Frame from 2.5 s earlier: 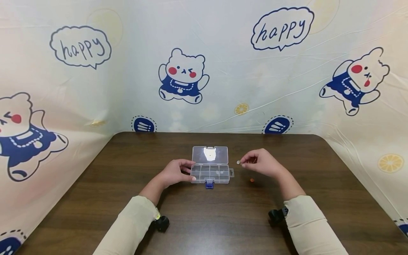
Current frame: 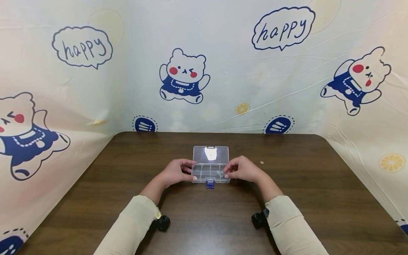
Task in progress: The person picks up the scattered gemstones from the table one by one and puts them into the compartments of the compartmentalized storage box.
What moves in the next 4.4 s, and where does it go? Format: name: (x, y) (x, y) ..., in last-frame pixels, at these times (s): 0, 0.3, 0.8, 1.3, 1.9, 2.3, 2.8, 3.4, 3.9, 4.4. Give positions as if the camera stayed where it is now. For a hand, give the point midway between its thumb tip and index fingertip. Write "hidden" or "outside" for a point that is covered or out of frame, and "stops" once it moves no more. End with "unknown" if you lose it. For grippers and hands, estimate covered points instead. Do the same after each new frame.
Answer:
right hand: (219, 176) (220, 175) (222, 174) (227, 174) (233, 175) (236, 175) (241, 177) (246, 181) stops

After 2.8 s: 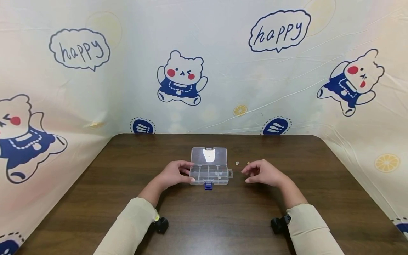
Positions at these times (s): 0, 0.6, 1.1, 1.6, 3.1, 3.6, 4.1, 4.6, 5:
orange gemstone: (251, 181) (251, 181) (251, 181) (250, 181) (246, 176) (241, 173) (237, 170) (232, 169) (229, 169)
right hand: (239, 178) (244, 182) (245, 183) (244, 183) (241, 179) (236, 175) (231, 172) (227, 171) (223, 171)

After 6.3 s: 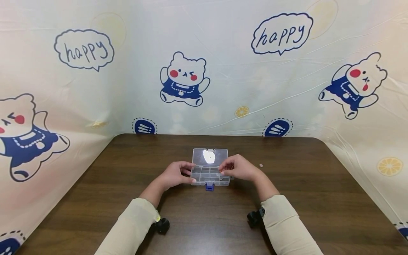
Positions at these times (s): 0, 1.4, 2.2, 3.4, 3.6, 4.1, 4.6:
orange gemstone: (221, 171) (216, 177) stops
right hand: (214, 173) (209, 176) (212, 172) (223, 170) (225, 170) (231, 168) (238, 167)

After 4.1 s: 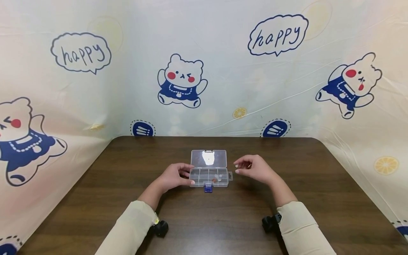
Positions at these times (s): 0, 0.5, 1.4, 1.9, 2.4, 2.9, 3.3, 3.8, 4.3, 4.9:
right hand: (230, 169) (236, 168) (245, 166) (249, 167) (248, 170) (247, 172) (246, 173) (246, 173) (245, 173) (244, 171)

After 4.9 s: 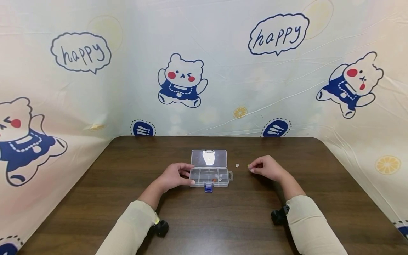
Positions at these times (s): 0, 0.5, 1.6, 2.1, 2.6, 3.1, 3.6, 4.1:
gray gemstone: (249, 169) (247, 166) (235, 163) (230, 162) (226, 162) (219, 163) (214, 163) (209, 163)
right hand: (244, 170) (242, 168) (230, 164) (224, 164) (220, 164) (213, 165) (208, 165) (203, 166)

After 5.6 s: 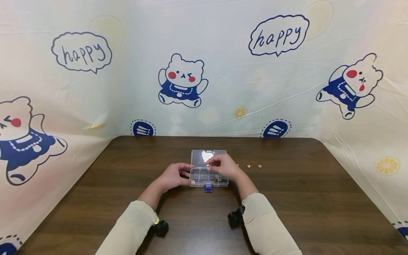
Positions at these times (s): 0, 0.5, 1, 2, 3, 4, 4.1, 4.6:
right hand: (201, 168) (205, 167) (211, 166) (226, 163) (239, 162) (248, 162) (250, 162) (254, 163)

